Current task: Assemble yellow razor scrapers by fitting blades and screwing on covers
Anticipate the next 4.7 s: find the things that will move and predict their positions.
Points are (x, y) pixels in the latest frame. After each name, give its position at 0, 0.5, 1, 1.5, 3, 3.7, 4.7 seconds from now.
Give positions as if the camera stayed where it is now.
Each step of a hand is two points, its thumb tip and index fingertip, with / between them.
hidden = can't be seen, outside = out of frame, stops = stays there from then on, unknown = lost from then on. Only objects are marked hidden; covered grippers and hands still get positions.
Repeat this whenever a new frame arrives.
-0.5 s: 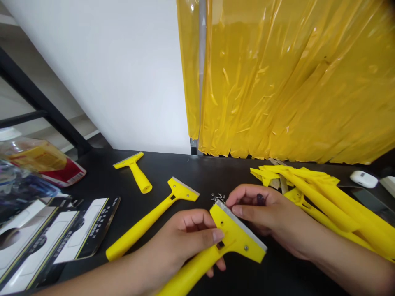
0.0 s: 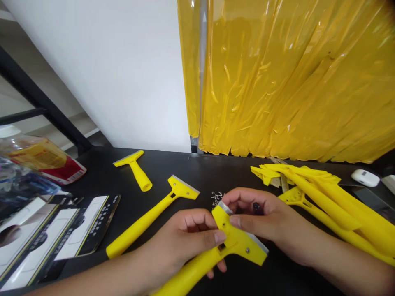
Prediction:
long yellow razor scraper: (214, 255) (214, 257) (213, 257) (211, 249) (209, 234) (209, 234) (216, 244)
small dark purple screwdriver: (257, 208) (256, 207) (262, 208) (260, 200) (251, 201) (250, 200) (252, 206)
left hand: (229, 233)/(223, 239) (230, 236)/(222, 242) (228, 235)/(232, 244) (224, 226)/(228, 236) (207, 202)/(209, 209) (211, 206)/(213, 210) (214, 212)/(218, 212)
right hand: (226, 220)/(221, 211) (227, 222)/(221, 211) (230, 221)/(220, 211) (234, 205)/(222, 202) (224, 202)/(225, 210) (225, 203)/(226, 210) (224, 209)/(227, 218)

